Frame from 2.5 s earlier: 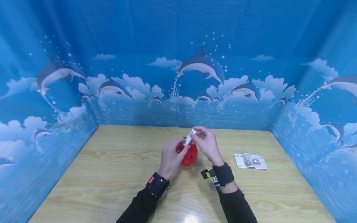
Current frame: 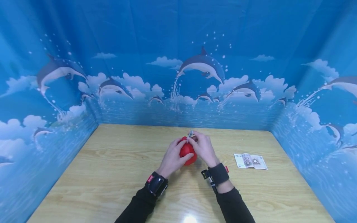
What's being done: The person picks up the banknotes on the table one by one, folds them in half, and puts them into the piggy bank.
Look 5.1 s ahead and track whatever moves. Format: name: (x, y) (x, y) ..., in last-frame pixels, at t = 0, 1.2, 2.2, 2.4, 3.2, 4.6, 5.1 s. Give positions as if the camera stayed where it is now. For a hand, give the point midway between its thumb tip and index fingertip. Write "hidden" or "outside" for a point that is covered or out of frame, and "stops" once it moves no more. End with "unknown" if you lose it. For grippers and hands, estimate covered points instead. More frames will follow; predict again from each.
left hand: (190, 148) (188, 145) (187, 145) (187, 145) (187, 146) (187, 146) (196, 143)
right hand: (186, 137) (185, 135) (185, 140) (185, 140) (186, 140) (193, 146) (224, 139)

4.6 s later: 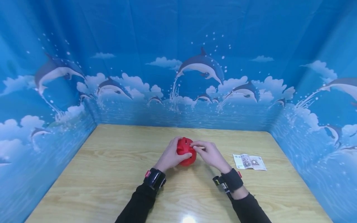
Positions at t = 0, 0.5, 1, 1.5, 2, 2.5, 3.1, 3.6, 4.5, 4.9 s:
pale purple paper banknote: (249, 162) (249, 162) (249, 162) (244, 160) (243, 161) (241, 156) (233, 149) (223, 147) (217, 151) (216, 149)
left hand: (186, 147) (196, 144) (207, 148) (214, 154) (215, 156) (215, 158) (214, 157) (214, 150) (212, 151) (210, 149)
right hand: (192, 147) (223, 139) (245, 154) (244, 159) (243, 157) (241, 151) (231, 141) (219, 141) (210, 144) (211, 141)

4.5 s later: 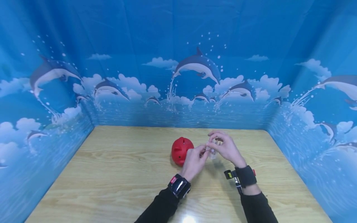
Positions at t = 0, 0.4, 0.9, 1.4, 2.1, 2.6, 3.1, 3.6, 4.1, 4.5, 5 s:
pale purple paper banknote: (212, 150) (212, 148) (208, 147) (202, 148) (197, 145) (192, 141) (189, 139) (189, 139) (188, 140) (187, 139) (184, 139)
left hand: (209, 150) (207, 148) (203, 145) (195, 146) (194, 144) (191, 142) (189, 141) (188, 142) (186, 142) (184, 139) (185, 139)
right hand: (207, 144) (208, 140) (207, 143) (204, 144) (199, 141) (195, 140) (189, 136) stops

